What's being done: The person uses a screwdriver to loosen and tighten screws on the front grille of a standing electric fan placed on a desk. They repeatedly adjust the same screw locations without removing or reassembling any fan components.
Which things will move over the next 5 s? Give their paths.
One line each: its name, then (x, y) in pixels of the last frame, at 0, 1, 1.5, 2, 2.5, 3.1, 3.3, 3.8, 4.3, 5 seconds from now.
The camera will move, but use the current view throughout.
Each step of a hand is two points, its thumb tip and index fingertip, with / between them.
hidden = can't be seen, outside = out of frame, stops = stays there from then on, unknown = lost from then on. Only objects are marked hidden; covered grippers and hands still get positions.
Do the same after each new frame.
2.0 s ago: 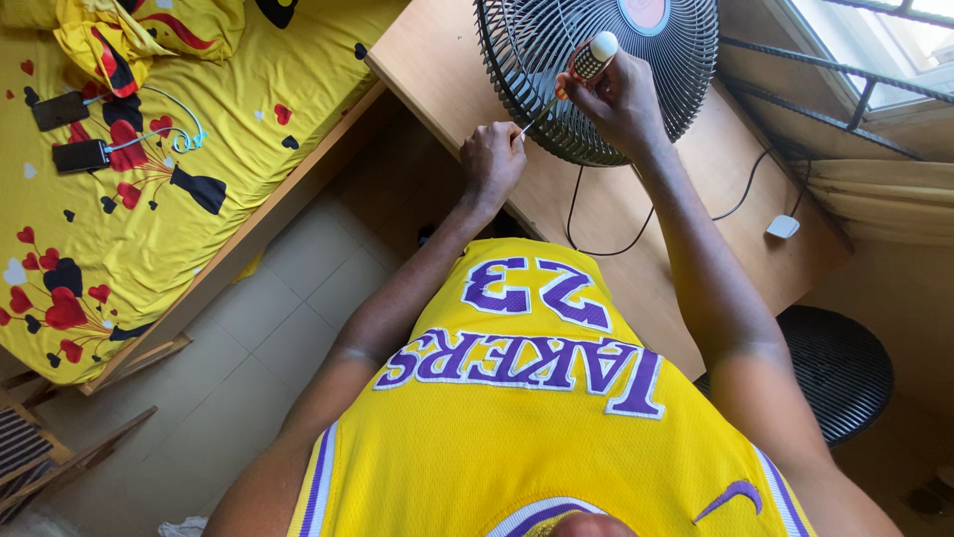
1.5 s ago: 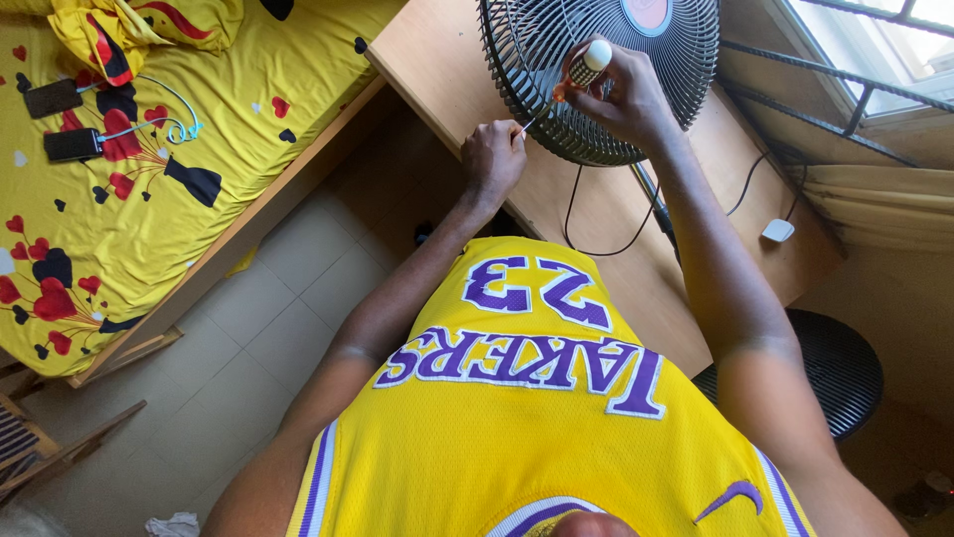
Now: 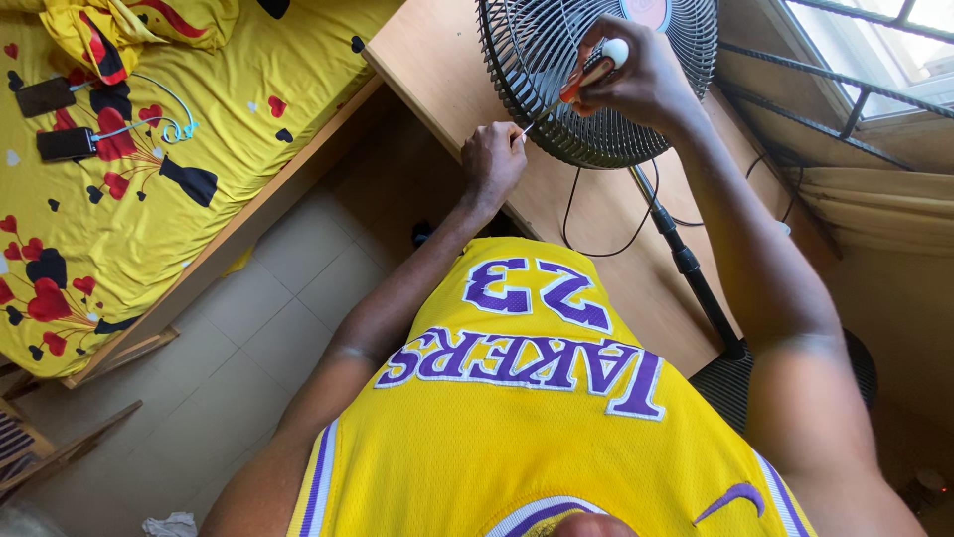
red-handled screwdriver with star pattern: (578, 84) (580, 84) (573, 88) (577, 94) (579, 94) (577, 94) (575, 95) (573, 97) stops
right hand: (573, 99)/(586, 56) (584, 61)/(587, 59) (584, 67)/(585, 59) (577, 73)/(597, 76) (589, 97)/(593, 69) (585, 99)/(586, 73) (583, 98)/(584, 73) (579, 101)/(581, 73) (567, 91)/(580, 71) (580, 106)/(585, 83)

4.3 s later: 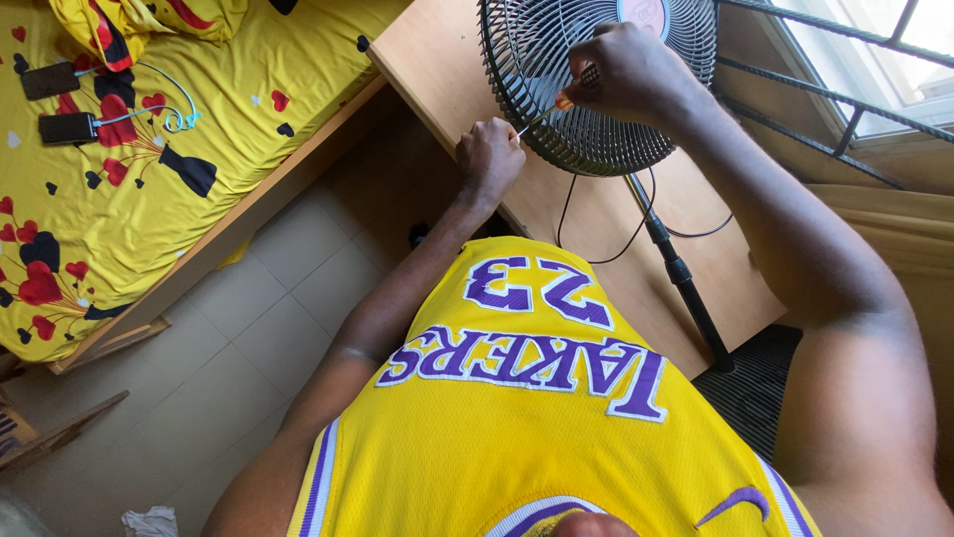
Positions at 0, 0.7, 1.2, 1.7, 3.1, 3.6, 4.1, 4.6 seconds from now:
right hand: (563, 91)/(577, 72) (576, 106)/(581, 84) (565, 106)/(575, 91) (568, 105)/(575, 92) (569, 111)/(565, 89) (563, 100)/(582, 99) (567, 101)/(585, 106) (551, 104)/(558, 95)

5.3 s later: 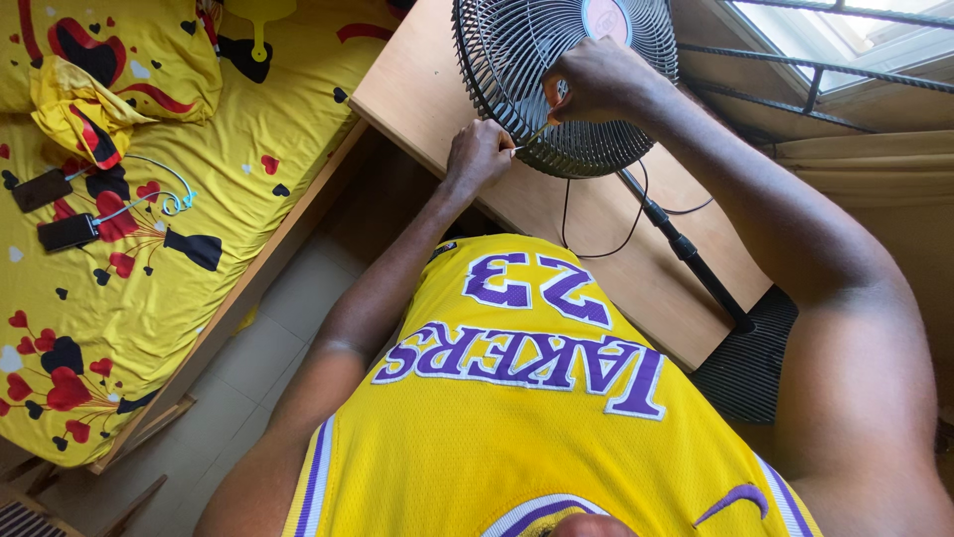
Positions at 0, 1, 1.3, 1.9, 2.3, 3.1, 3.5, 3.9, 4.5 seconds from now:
red-handled screwdriver with star pattern: (555, 118) (563, 118) (588, 120) (579, 125) (608, 117) (729, 174) (821, 284) (826, 296) (841, 191)
small blue screwdriver: hidden hidden hidden hidden hidden hidden hidden (647, 243) (701, 249)
left hand: (509, 149)/(512, 148) (498, 153)/(498, 155) (515, 165)/(507, 170) (510, 161)/(516, 168) (489, 156)/(482, 161) (524, 229)/(517, 234) (629, 253)/(635, 251) (623, 246)/(632, 240) (672, 271)/(675, 253)
right hand: (552, 119)/(551, 98) (561, 123)/(553, 103) (591, 118)/(595, 105) (573, 128)/(580, 113) (606, 122)/(614, 100) (729, 175)/(744, 166) (821, 288)/(836, 285) (829, 299)/(842, 294) (854, 199)/(862, 185)

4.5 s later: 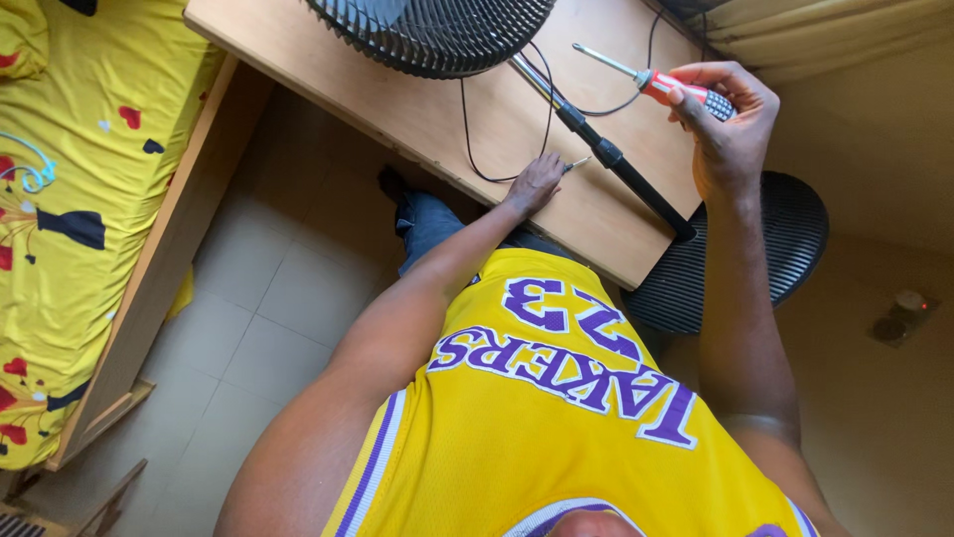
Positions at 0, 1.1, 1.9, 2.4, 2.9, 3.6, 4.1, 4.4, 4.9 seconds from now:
red-handled screwdriver with star pattern: (660, 87) (478, 35) (466, 42) (470, 43) (475, 42) (470, 34) (464, 41) stops
small blue screwdriver: (574, 164) (566, 188) stops
left hand: (557, 189)/(558, 171) (444, 83)/(439, 61) (452, 82)/(445, 56) (453, 83)/(446, 57) (451, 83)/(447, 59) (438, 75)/(434, 73) (437, 77)/(435, 62) stops
right hand: (669, 94)/(680, 79) (486, 44)/(491, 20) (470, 56)/(476, 33) (471, 50)/(477, 21) (479, 44)/(484, 19) (472, 41)/(479, 16) (470, 46)/(469, 19) (469, 45)/(471, 22) (468, 38)/(468, 13)

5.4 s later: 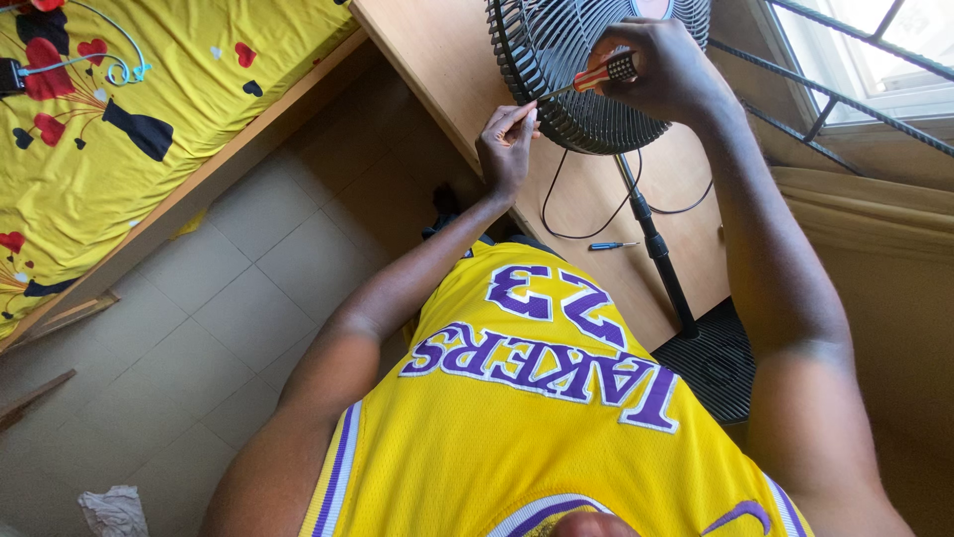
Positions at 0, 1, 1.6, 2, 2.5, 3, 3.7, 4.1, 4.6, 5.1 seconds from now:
right hand: (602, 80)/(597, 51) (587, 70)/(597, 54) (588, 69)/(598, 54) (595, 42)/(598, 44) (596, 72)/(598, 56) (584, 61)/(589, 48) (587, 50)/(588, 41) (592, 70)/(593, 60) (581, 64)/(582, 47) (581, 48)/(584, 40)

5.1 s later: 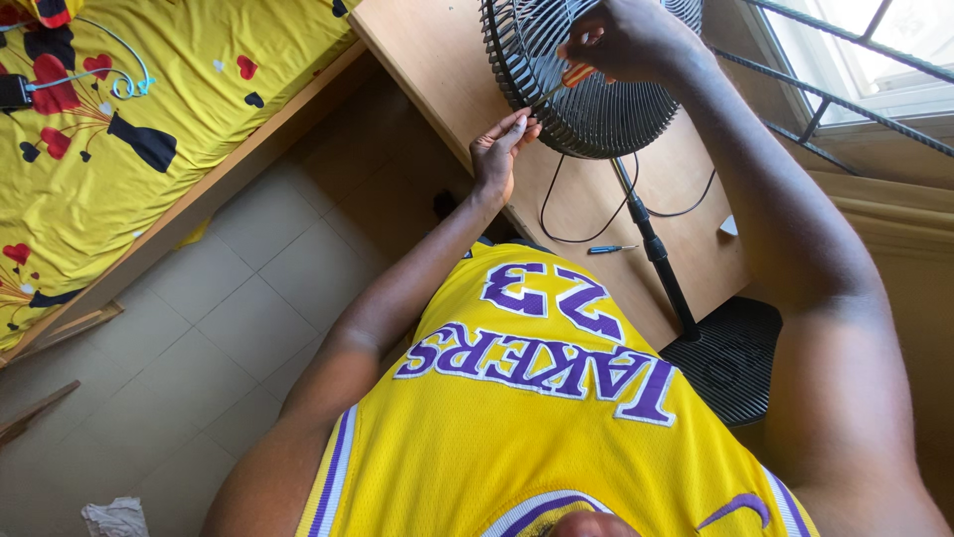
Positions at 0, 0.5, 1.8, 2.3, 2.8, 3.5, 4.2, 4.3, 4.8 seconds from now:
red-handled screwdriver with star pattern: (575, 75) (574, 78) (563, 89) (566, 91) (569, 92) (569, 88) (569, 84) (569, 84) (577, 91)
right hand: (573, 50)/(576, 42) (579, 69)/(583, 58) (562, 88)/(566, 69) (565, 71)/(575, 60) (568, 99)/(570, 82) (579, 73)/(578, 69) (577, 83)/(573, 63) (578, 82)/(571, 58) (594, 95)/(573, 73)

